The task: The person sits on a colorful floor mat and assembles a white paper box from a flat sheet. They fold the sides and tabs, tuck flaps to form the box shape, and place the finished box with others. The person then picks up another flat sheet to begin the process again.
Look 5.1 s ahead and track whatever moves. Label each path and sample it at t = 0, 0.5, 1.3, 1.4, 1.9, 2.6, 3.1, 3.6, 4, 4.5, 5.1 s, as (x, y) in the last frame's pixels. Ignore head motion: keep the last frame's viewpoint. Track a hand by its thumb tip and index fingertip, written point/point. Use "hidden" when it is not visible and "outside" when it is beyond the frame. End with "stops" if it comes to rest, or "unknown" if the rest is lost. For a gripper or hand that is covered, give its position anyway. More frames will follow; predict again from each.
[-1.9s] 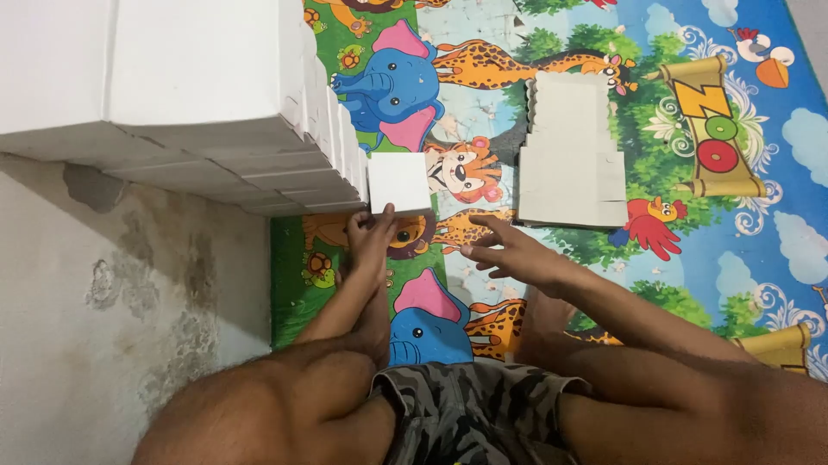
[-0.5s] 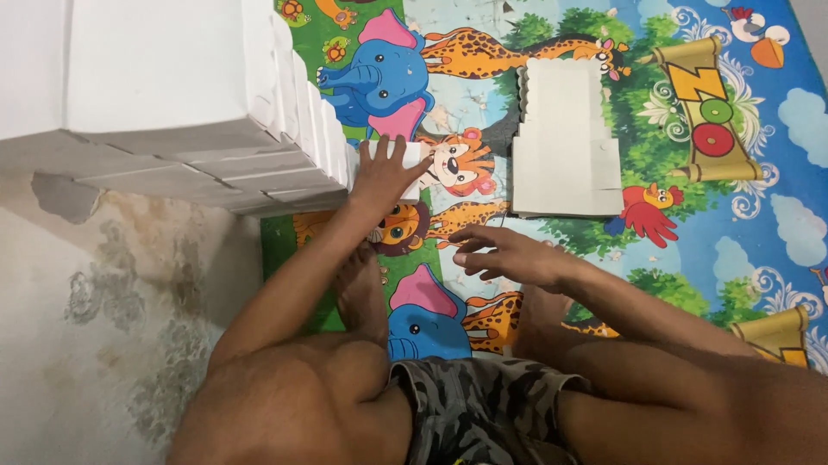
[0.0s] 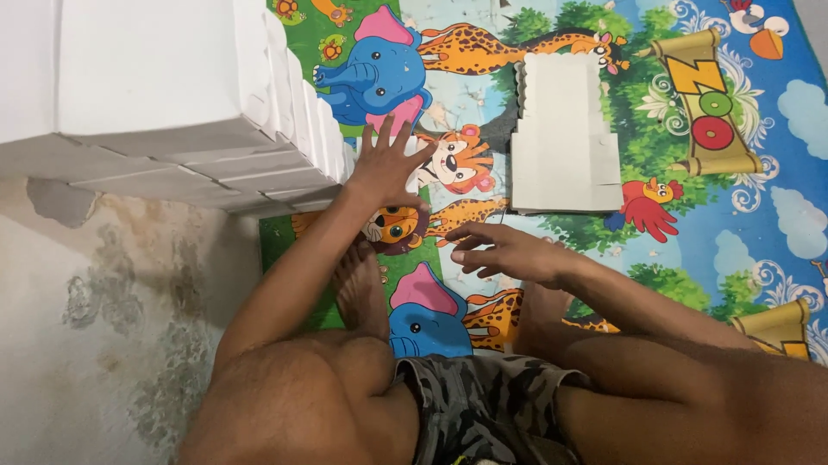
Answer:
left hand: (429, 209)/(433, 149) (429, 164)/(411, 132) (441, 205)/(430, 175) (428, 204)/(421, 177) (430, 255)/(438, 251) (393, 229)/(400, 222) stops
right hand: (448, 256)/(446, 240) (452, 257)/(446, 245) (483, 222)/(478, 207) (508, 213)/(513, 192) (540, 212)/(537, 186) (536, 208)/(541, 176) (519, 210)/(506, 194) (550, 186)/(556, 165) (541, 190)/(551, 182) (573, 163)/(576, 185) (579, 157)/(582, 165)

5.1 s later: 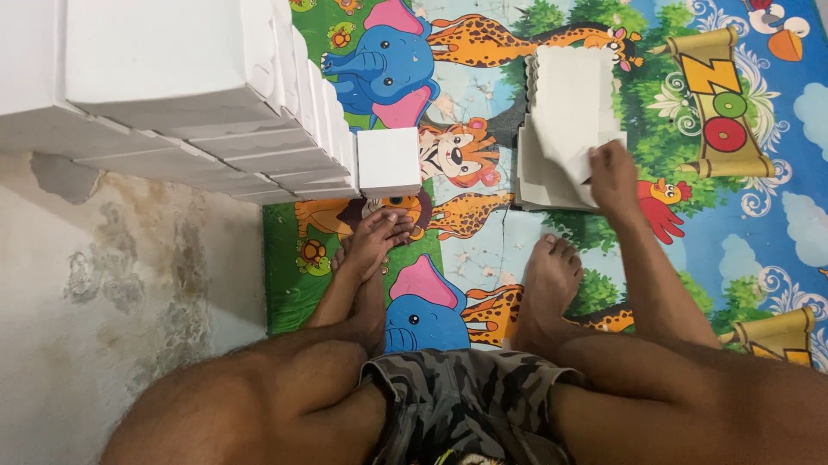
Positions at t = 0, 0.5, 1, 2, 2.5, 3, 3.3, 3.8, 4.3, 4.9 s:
white scalloped paper box blank: (573, 127) (672, 102) (499, 301) (471, 232) (502, 250) (491, 224) (499, 242) (466, 253) (472, 246) (476, 250)
left hand: (395, 215)/(404, 211) (406, 223)/(415, 217) (453, 223)/(450, 218) (438, 202)/(452, 180) (421, 209)/(466, 190) (482, 186)/(491, 179) (480, 200)/(488, 197) (450, 203)/(454, 204) (456, 204)/(473, 207) (458, 197)/(469, 134)
right hand: (589, 152)/(593, 160) (742, 91)/(738, 112) (442, 283)/(453, 285) (516, 202)/(503, 182) (594, 219)/(550, 206) (529, 202)/(529, 199) (499, 217)/(493, 211) (521, 213)/(510, 211) (505, 215)/(502, 217) (514, 218)/(507, 179)

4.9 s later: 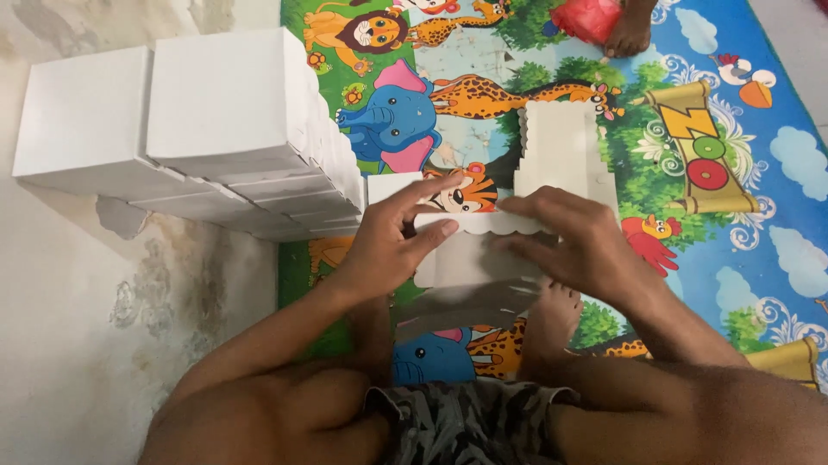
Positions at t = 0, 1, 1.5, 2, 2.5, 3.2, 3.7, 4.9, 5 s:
white scalloped paper box blank: (476, 269) (500, 294) (485, 246) (472, 262) (471, 278) (518, 183) (574, 113) (506, 184) (503, 217)
left hand: (458, 221)/(466, 169) (426, 226)/(458, 219) (450, 226)/(466, 214) (448, 224)/(461, 223) (441, 211)/(447, 193) (402, 170)/(441, 172) (468, 229)/(465, 167) (442, 205)/(450, 196) (437, 206)/(444, 198)
right hand: (510, 241)/(501, 208) (572, 234)/(544, 226) (525, 236)/(520, 227) (515, 239)/(507, 236) (487, 304)/(471, 212) (628, 178)/(612, 202) (584, 187)/(574, 171) (539, 234)/(538, 212) (544, 222)/(542, 200)

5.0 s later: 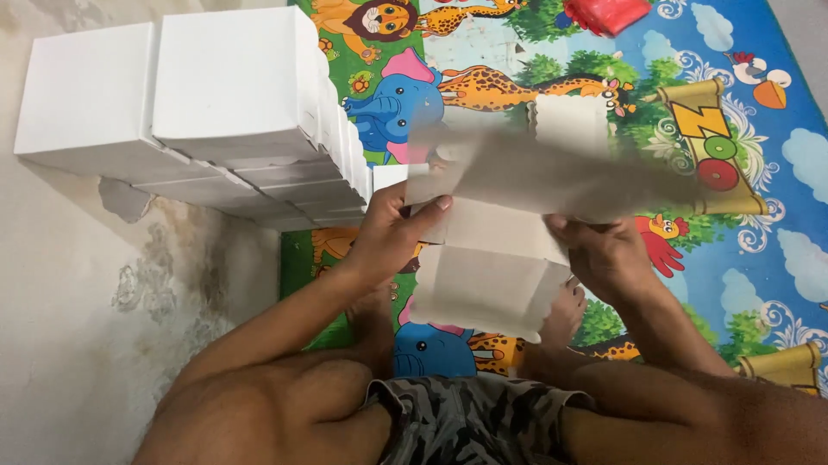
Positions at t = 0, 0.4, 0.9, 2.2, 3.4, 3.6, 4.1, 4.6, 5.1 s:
white scalloped paper box blank: (511, 213) (507, 287) (509, 272) (475, 232) (499, 262) (496, 249) (487, 253) (491, 286) (489, 274)
left hand: (446, 201)/(453, 193) (451, 235)/(471, 214) (419, 198)/(453, 166) (426, 192)/(426, 180) (442, 207)/(446, 196) (400, 169)/(450, 189) (452, 217)/(448, 211) (447, 237)/(460, 222) (445, 269)/(457, 243)
right hand: (552, 220)/(550, 198) (578, 238)/(559, 236) (569, 238)/(558, 245) (581, 208)/(562, 178) (572, 238)/(551, 219) (575, 207)/(570, 206) (545, 218)/(554, 189) (572, 233)/(559, 228) (607, 263)/(531, 248)

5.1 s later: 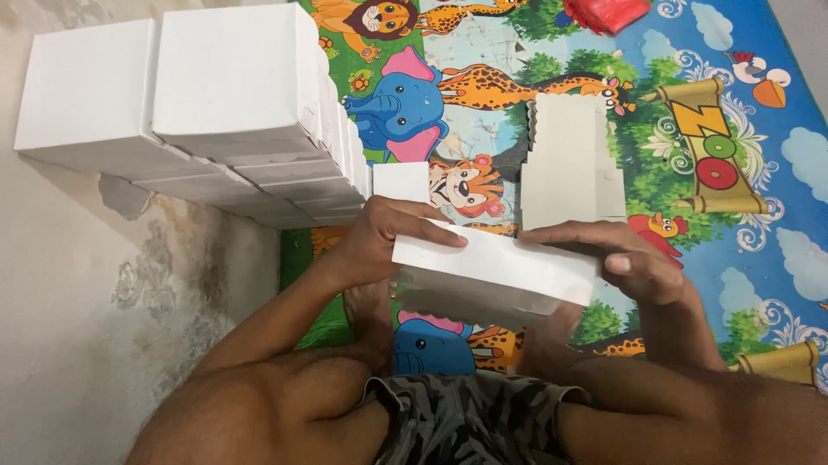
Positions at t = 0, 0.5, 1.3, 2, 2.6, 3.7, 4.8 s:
white scalloped paper box blank: (489, 271) (491, 268) (485, 292) (473, 280) (664, 89) (493, 120) (491, 140)
left hand: (445, 265)/(457, 240) (422, 239)/(476, 191) (468, 255)/(472, 256) (471, 234)/(477, 227) (448, 218)/(464, 196) (460, 204)/(458, 189) (472, 212)/(455, 214)
right hand: (607, 260)/(531, 245) (556, 241)/(544, 231) (512, 265)/(497, 263) (507, 272)/(476, 225) (740, 170)/(737, 186) (536, 211)/(519, 218) (519, 214)/(513, 219)

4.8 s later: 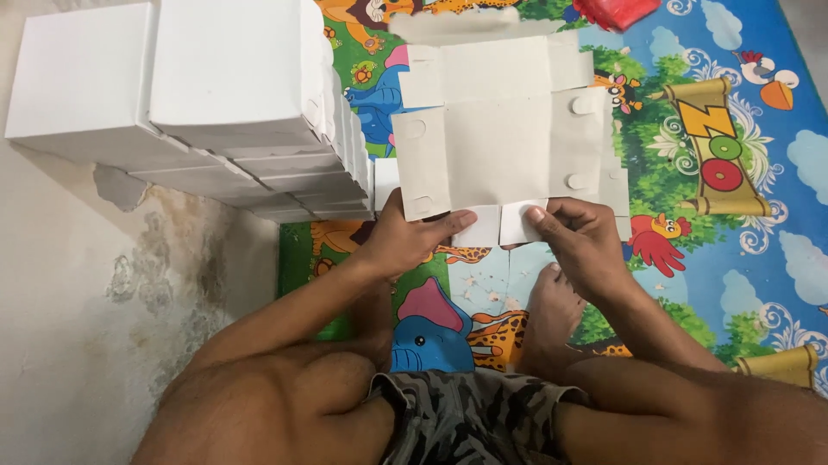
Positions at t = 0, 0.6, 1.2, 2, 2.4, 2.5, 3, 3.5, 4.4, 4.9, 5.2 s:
white scalloped paper box blank: (499, 136) (510, 144) (467, 161) (496, 209) (505, 193) (503, 189) (485, 207) (497, 217) (498, 212) (495, 216) (492, 216)
left hand: (479, 210)/(461, 211) (482, 237)/(486, 218) (447, 178)/(448, 183) (450, 223)/(450, 239) (479, 245)/(478, 238) (471, 246)/(468, 242) (440, 186)/(452, 182) (468, 206)/(479, 208) (463, 212)/(472, 205) (451, 195)/(460, 200) (449, 193)/(458, 204)
right hand: (526, 212)/(518, 217) (534, 219)/(528, 208) (528, 230)/(523, 250) (513, 231)/(503, 221) (549, 207)/(533, 214) (546, 205)/(530, 211) (503, 239)/(490, 232) (535, 207)/(526, 219) (548, 212)/(535, 226) (538, 212)/(531, 232) (533, 210)/(528, 234)

